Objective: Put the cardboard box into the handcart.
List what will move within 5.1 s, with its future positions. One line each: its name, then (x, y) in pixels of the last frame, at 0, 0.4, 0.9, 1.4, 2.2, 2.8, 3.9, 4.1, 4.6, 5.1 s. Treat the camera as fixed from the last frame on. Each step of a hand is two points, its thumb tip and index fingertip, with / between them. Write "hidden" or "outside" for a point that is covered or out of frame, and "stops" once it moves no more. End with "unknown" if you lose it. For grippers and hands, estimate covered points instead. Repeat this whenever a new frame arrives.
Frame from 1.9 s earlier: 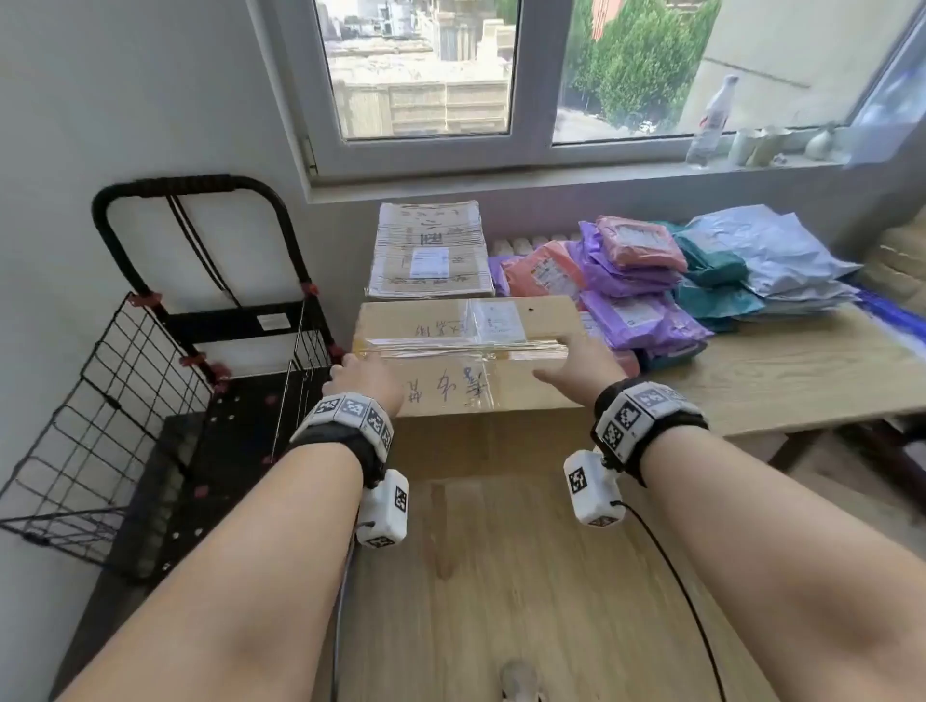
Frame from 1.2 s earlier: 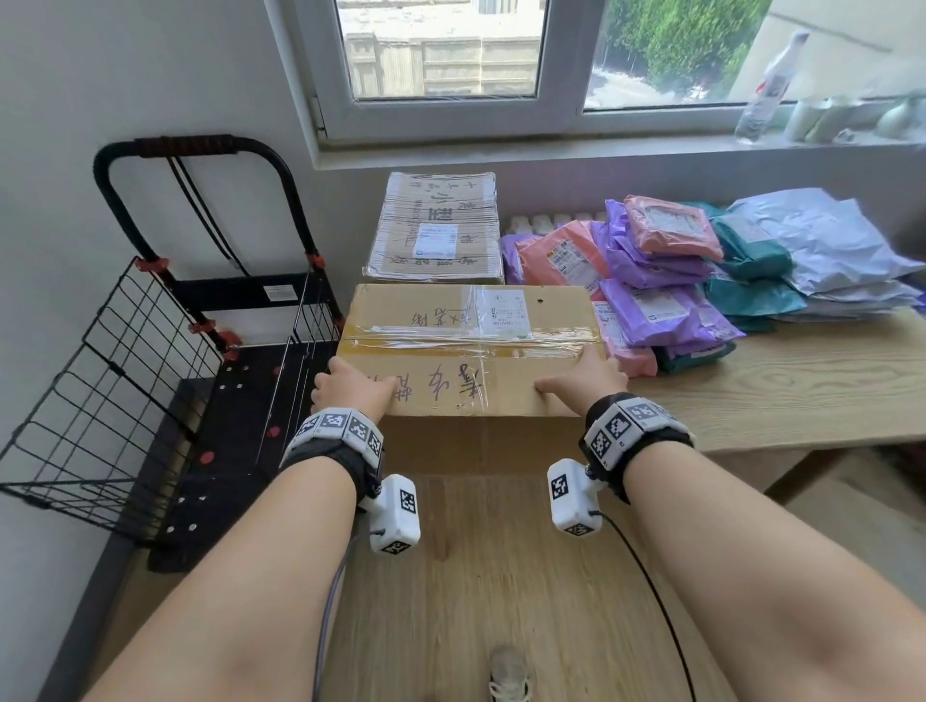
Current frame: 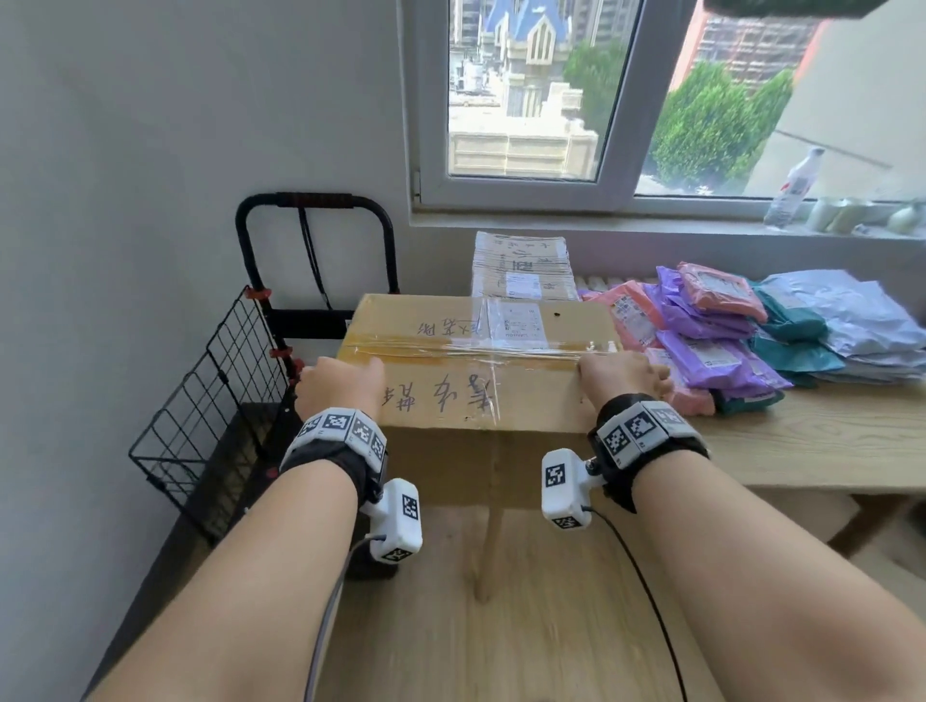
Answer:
yellow-brown taped cardboard box: (480, 371) (340, 353) (272, 307) (266, 304) (289, 329) (310, 363) (319, 389) stops
left hand: (370, 362)/(353, 384) (214, 367)/(210, 382) (159, 325)/(156, 335) (174, 316)/(172, 322) (221, 337)/(219, 333) (265, 383)/(255, 374) (281, 410)/(271, 406) (282, 396)/(274, 393) (259, 341)/(261, 330) (295, 288)/(301, 274)
right hand: (598, 368)/(632, 373) (460, 337)/(494, 335) (365, 298)/(392, 302) (346, 296)/(365, 300) (346, 336)/(367, 330) (355, 373)/(376, 365) (357, 406)/(372, 401) (342, 396)/(363, 388) (320, 342)/(341, 337) (354, 298)/(378, 290)

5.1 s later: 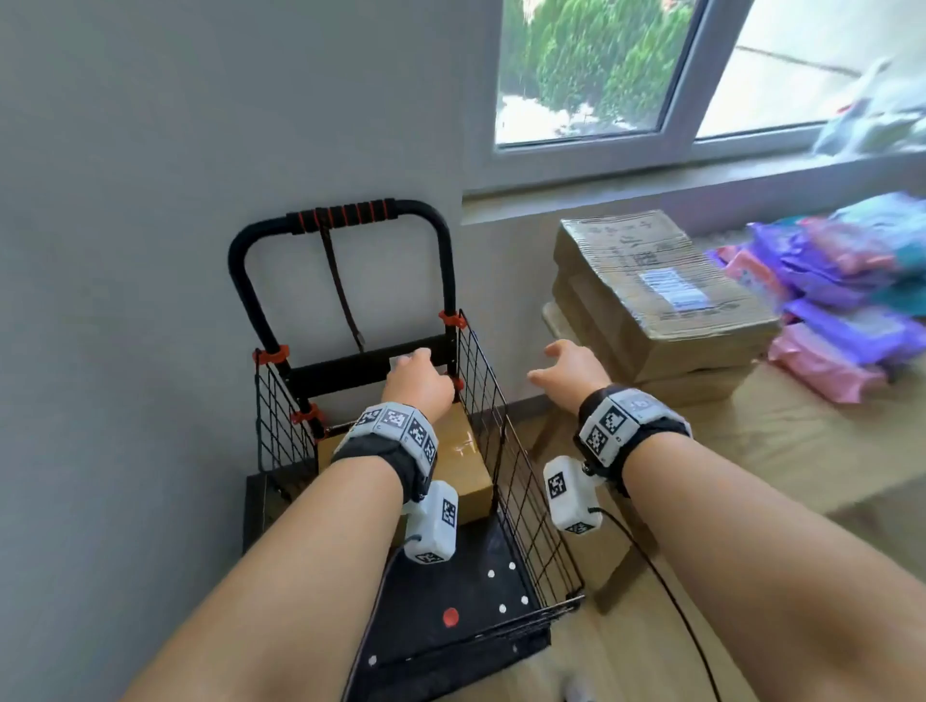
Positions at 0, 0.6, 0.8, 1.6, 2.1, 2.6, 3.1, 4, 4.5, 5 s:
worn cardboard box printed 小型: (663, 287) (663, 287) (593, 295) (630, 312) (647, 320) (638, 338) (603, 348) (439, 389) (417, 477) (435, 540)
left hand: (438, 377)/(424, 348) (645, 326)/(625, 312) (666, 326)/(653, 323) (702, 296)/(706, 293) (613, 256)/(604, 251) (612, 268)/(583, 261) (595, 309)/(555, 308) (426, 426)/(411, 448) (329, 523)/(312, 543) unknown
right hand: (532, 373)/(546, 349) (721, 330)/(732, 315) (762, 321)/(774, 308) (783, 329)/(800, 313) (767, 312)/(791, 311) (775, 311)/(813, 304) (781, 318)/(807, 310) (583, 336)/(593, 312) (482, 430)/(493, 412) (470, 482)/(491, 466)

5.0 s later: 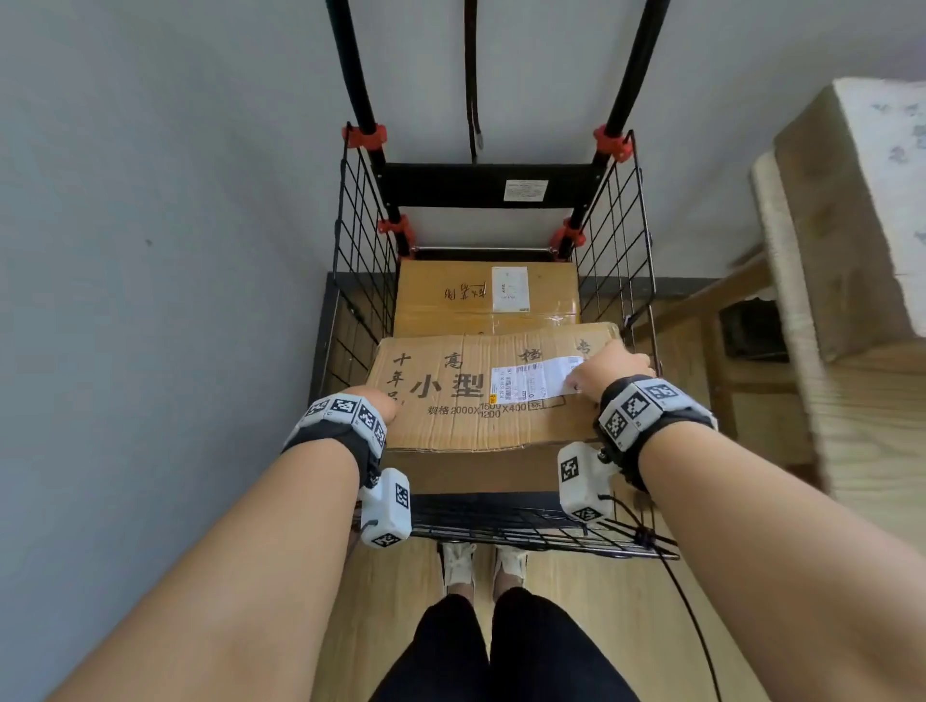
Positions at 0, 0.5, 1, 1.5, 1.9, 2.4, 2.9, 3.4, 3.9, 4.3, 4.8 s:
worn cardboard box printed 小型: (495, 394) (488, 434) (490, 453) (491, 460) (491, 457) (497, 445) stops
cardboard box printed 仓储: (865, 217) (865, 217) (865, 217) (865, 217) (865, 217) (865, 217) (865, 217) (865, 217) (855, 231) (830, 249) (823, 335)
right hand: (572, 376)/(602, 364) (560, 425)/(599, 408) (553, 435)/(584, 425) (551, 433)/(578, 429) (553, 422)/(561, 428) (559, 368)/(567, 367) (757, 324)/(762, 309) outside (904, 327)/outside outside outside

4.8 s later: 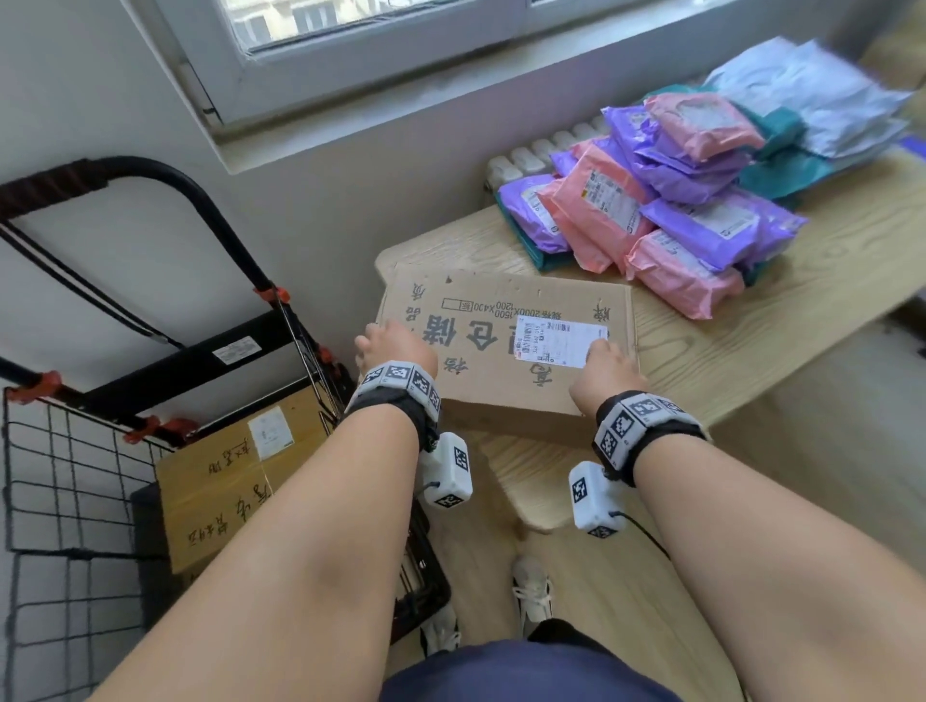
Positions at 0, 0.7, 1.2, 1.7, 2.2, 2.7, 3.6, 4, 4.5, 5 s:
cardboard box printed 仓储: (506, 344) (494, 349) (369, 345) (233, 459) (245, 522) (276, 560) (300, 574) (299, 584) (333, 552) (333, 552)
left hand: (405, 348)/(394, 339) (391, 361)/(359, 369) (250, 408)/(233, 434) (87, 584)/(98, 601) (91, 642)/(84, 655) (140, 632)/(129, 647) (197, 642)/(190, 669) (207, 636)/(205, 641) (152, 591)/(137, 610) (233, 488)/(237, 488)
right hand: (594, 379)/(593, 356) (603, 335)/(632, 329) (462, 295)/(490, 280) (281, 394)/(314, 372) (277, 473)/(305, 446) (327, 524)/(352, 488) (349, 535)/(376, 506) (327, 532)/(345, 517) (277, 528)/(296, 522) (334, 459)/(360, 440)

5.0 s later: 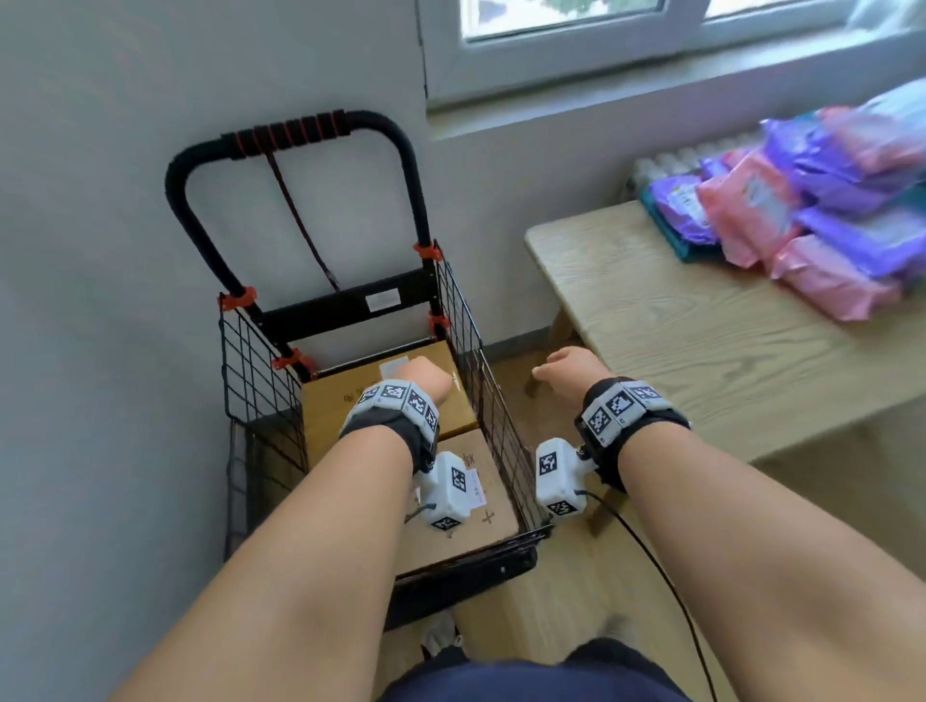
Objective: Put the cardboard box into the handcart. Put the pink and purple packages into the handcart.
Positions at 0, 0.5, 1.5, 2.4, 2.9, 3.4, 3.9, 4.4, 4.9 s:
pink package: (872, 140) (872, 140) (872, 140) (834, 166) (821, 203) (818, 218) (825, 203) (759, 177) (667, 272)
left hand: (442, 381)/(435, 386) (690, 348)/(664, 337) (818, 202)/(791, 199) (745, 217)/(711, 197) (735, 246)/(702, 223) (771, 196)/(756, 203) (806, 208)/(803, 204) (748, 216)/(736, 210) (671, 317)/(670, 321)
right hand: (533, 370)/(545, 364) (799, 353)/(799, 346) outside (832, 142)/(827, 147) (818, 176)/(804, 190) (838, 205)/(843, 184) (862, 197)/(865, 175) (825, 179)/(809, 196) (725, 268)/(744, 280)

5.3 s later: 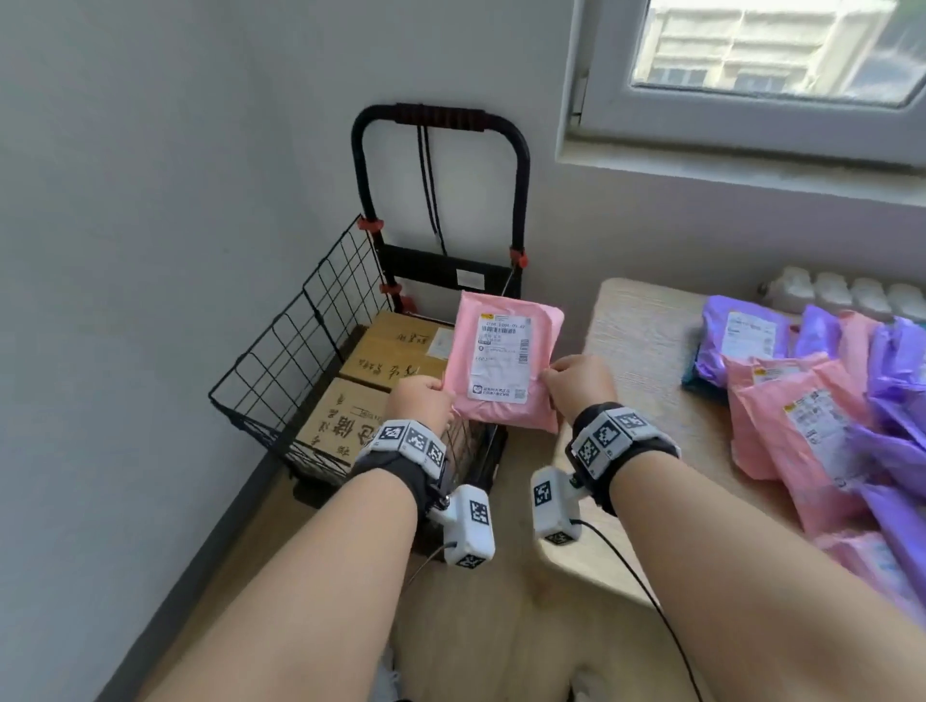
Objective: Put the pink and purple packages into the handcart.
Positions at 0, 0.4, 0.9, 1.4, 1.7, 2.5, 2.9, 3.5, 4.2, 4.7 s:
pink package: (502, 359) (378, 370) (379, 340) (388, 329) (390, 342) (380, 339) stops
left hand: (448, 400)/(457, 400) (288, 388)/(286, 379) (305, 341)/(310, 339) (331, 320)/(332, 330) (338, 333)/(346, 335) (338, 334)/(348, 333) (350, 307)/(356, 298) (446, 305)/(461, 299) (771, 410)/(781, 405) (879, 414)/(890, 412)
right hand: (546, 376)/(535, 388) (390, 392)/(378, 396) (386, 349)/(382, 348) (386, 319)/(384, 317) (387, 335)/(392, 333) (392, 338)/(399, 342) (406, 314)/(418, 313) (516, 337)/(511, 333) (914, 473)/(890, 460) outside

